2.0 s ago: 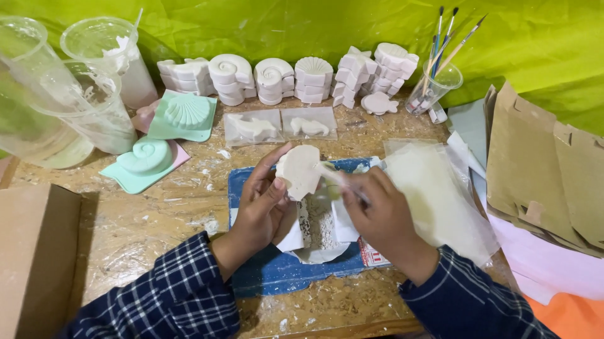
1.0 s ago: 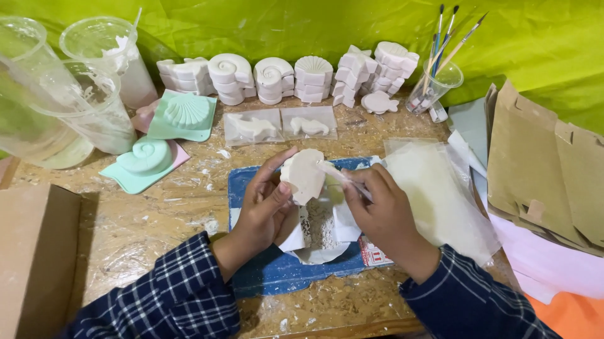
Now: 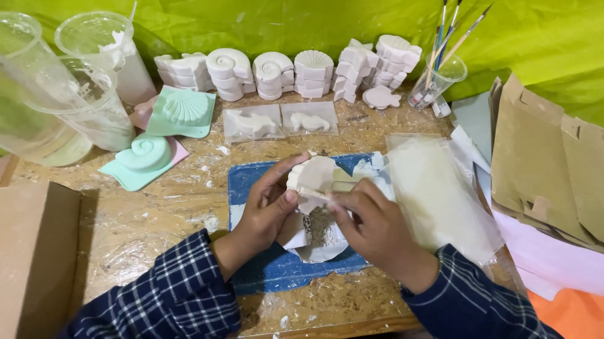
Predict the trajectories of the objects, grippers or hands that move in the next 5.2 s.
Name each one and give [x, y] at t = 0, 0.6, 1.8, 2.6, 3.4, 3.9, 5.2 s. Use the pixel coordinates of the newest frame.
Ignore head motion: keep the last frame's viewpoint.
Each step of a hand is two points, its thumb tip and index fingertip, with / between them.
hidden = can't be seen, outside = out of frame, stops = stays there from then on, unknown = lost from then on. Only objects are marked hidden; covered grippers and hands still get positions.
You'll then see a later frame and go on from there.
white plaster scallop shell: [311, 182] [315, 187] [308, 177] [306, 174] [298, 166] [297, 165] [317, 179]
flat wooden stick: [323, 197] [343, 179] [318, 208] [325, 196] [328, 192] [321, 204] [324, 196]
left hand: [288, 187]/[301, 151] [296, 194]/[307, 156] [282, 182]/[293, 146] [279, 180]/[291, 146] [272, 174]/[284, 142] [269, 169]/[282, 138] [293, 183]/[317, 154]
right hand: [334, 208]/[334, 203] [350, 184]/[350, 182] [330, 216]/[325, 210] [334, 205]/[334, 200] [337, 200]/[337, 198] [333, 210]/[328, 201] [337, 204]/[328, 192]

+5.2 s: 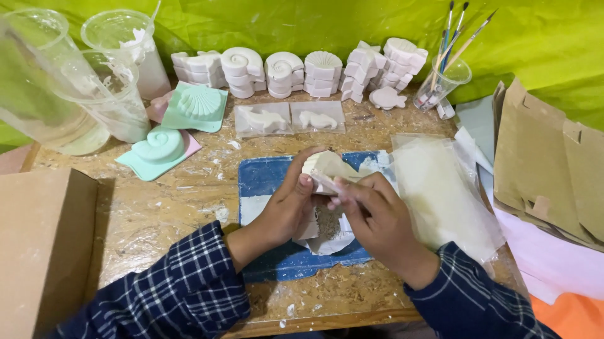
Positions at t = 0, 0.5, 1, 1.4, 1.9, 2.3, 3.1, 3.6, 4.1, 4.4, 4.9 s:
white plaster scallop shell: [326, 170] [328, 173] [327, 175] [324, 168] [321, 165] [328, 176] [332, 188] [326, 181] [314, 159] [314, 160] [313, 164]
flat wooden stick: [332, 186] [334, 187] [349, 177] [334, 183] [333, 189] [349, 161] [350, 165] [346, 168] [357, 150] [346, 166] [344, 167]
left hand: [304, 173]/[326, 148] [306, 180]/[327, 150] [303, 182]/[325, 150] [301, 179]/[313, 144] [307, 185]/[307, 149] [325, 198]/[317, 158] [336, 217]/[322, 185] [332, 210]/[316, 177] [317, 177]/[301, 135] [319, 176]/[304, 139] [319, 182]/[303, 149]
right hand: [345, 194]/[336, 183] [347, 193]/[339, 184] [357, 181]/[350, 172] [350, 190]/[341, 185] [348, 199]/[337, 186] [363, 171]/[356, 159] [365, 177]/[357, 163] [361, 181]/[357, 172] [367, 162]/[361, 147] [358, 175]/[348, 159] [356, 180]/[348, 163]

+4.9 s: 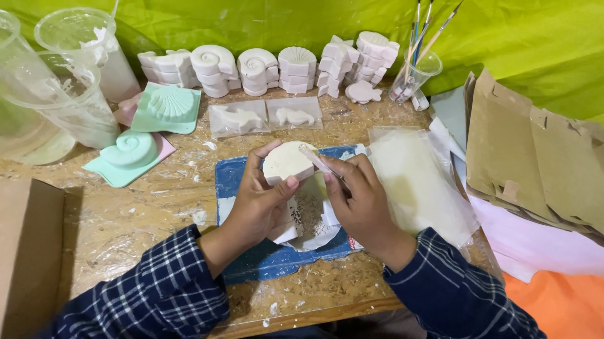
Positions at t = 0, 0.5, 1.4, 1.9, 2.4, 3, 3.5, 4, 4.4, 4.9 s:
white plaster scallop shell: [289, 162] [289, 161] [289, 164] [290, 162] [291, 168] [296, 165] [298, 166] [298, 169] [299, 170] [298, 177]
flat wooden stick: [319, 163] [323, 164] [316, 173] [306, 181] [316, 174] [306, 183] [304, 184] [308, 182] [323, 167] [317, 176]
left hand: [294, 179]/[279, 147] [290, 177]/[282, 143] [285, 165]/[278, 146] [285, 167]/[283, 141] [288, 171]/[279, 144] [286, 168]/[291, 136] [286, 167]/[294, 142] [287, 170]/[293, 145] [285, 168]/[289, 155] [287, 165]/[297, 149]
right hand: [331, 175]/[323, 159] [334, 173]/[328, 159] [326, 177]/[320, 165] [320, 185]/[314, 176] [330, 179]/[325, 170] [322, 189]/[318, 179] [322, 189]/[315, 181] [325, 186]/[318, 178] [338, 173]/[333, 165] [331, 181]/[327, 173]

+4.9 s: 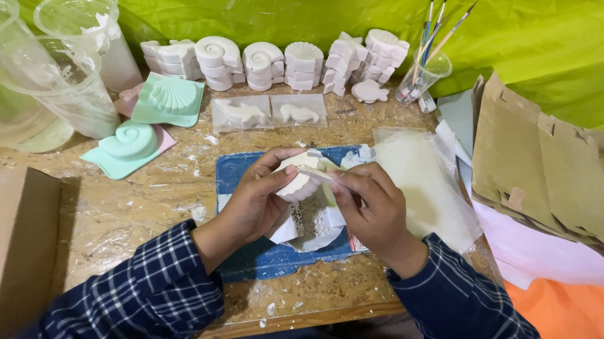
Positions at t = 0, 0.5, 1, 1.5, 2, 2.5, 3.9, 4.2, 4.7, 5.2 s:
white plaster scallop shell: [302, 176] [302, 179] [302, 183] [304, 185] [301, 180] [296, 176] [296, 160] [293, 158] [288, 155] [278, 152]
flat wooden stick: [322, 176] [313, 187] [336, 155] [324, 164] [323, 170] [337, 170] [308, 169] [307, 170] [315, 160] [357, 153]
left hand: [291, 164]/[302, 148] [292, 168]/[305, 152] [297, 175]/[305, 155] [303, 181]/[300, 160] [299, 171]/[302, 150] [294, 171]/[296, 147] [289, 187]/[283, 130] [289, 184]/[281, 127] [279, 184]/[273, 124] [284, 171]/[258, 120]
right hand: [336, 182]/[333, 174] [331, 192]/[327, 184] [351, 164]/[345, 157] [339, 170]/[331, 162] [340, 174]/[329, 166] [354, 171]/[344, 162] [329, 178]/[318, 169] [327, 183]/[316, 173] [336, 174]/[324, 162] [369, 157]/[366, 145]

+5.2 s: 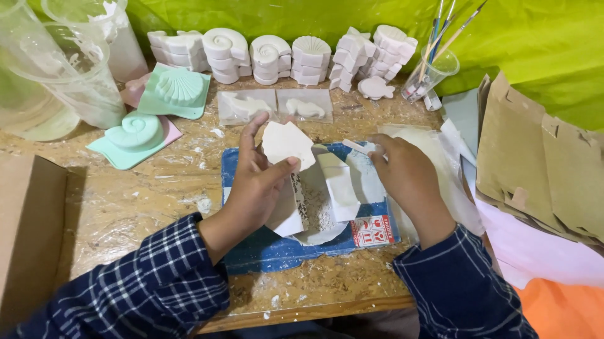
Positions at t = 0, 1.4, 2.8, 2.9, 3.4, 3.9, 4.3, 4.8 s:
white plaster scallop shell: [287, 146] [278, 133] [326, 148] stops
flat wooden stick: [363, 150] hidden [365, 109] stops
plaster-speckled sanding strip: [299, 201] [337, 171] [357, 119] [354, 125] [356, 124] [352, 131] [344, 142] [346, 139]
left hand: [293, 164]/[268, 113] [286, 145]/[266, 113] [320, 165]/[321, 123] [318, 161]/[318, 119] [321, 166]/[317, 120] [322, 170]/[316, 121] [319, 169]/[313, 120] [323, 174]/[317, 121]
right hand: [375, 154]/[372, 141] [340, 164]/[339, 154] [364, 175]/[362, 147] [361, 180]/[356, 152] [361, 178]/[358, 151] [357, 184]/[356, 153] [351, 196]/[349, 166] [352, 194]/[353, 165]

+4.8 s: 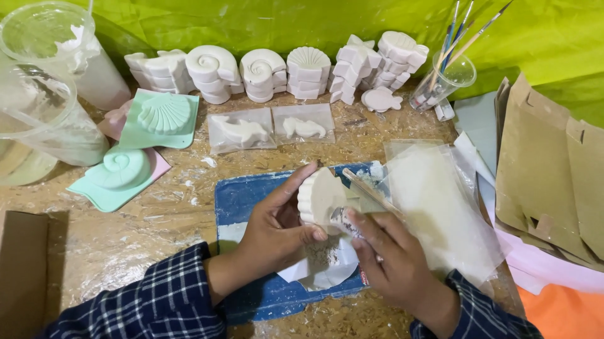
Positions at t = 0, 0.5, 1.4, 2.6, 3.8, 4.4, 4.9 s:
white plaster scallop shell: [322, 200] [323, 198] [321, 203] [318, 199] [327, 215] [328, 218] [333, 222]
plaster-speckled sanding strip: [344, 221] [352, 208] [349, 217] [342, 224] [365, 202] [356, 212] [364, 208]
left hand: [321, 238]/[313, 167] [317, 227]/[314, 164] [306, 208]/[321, 166] [295, 193]/[316, 163] [309, 210]/[332, 177] [310, 215]/[333, 178] [316, 223]/[337, 183]
right hand: [355, 242]/[355, 215] [362, 227]/[359, 197] [361, 231]/[355, 210] [354, 237]/[350, 217] [371, 222]/[370, 194] [363, 233]/[367, 206] [370, 229]/[373, 200]

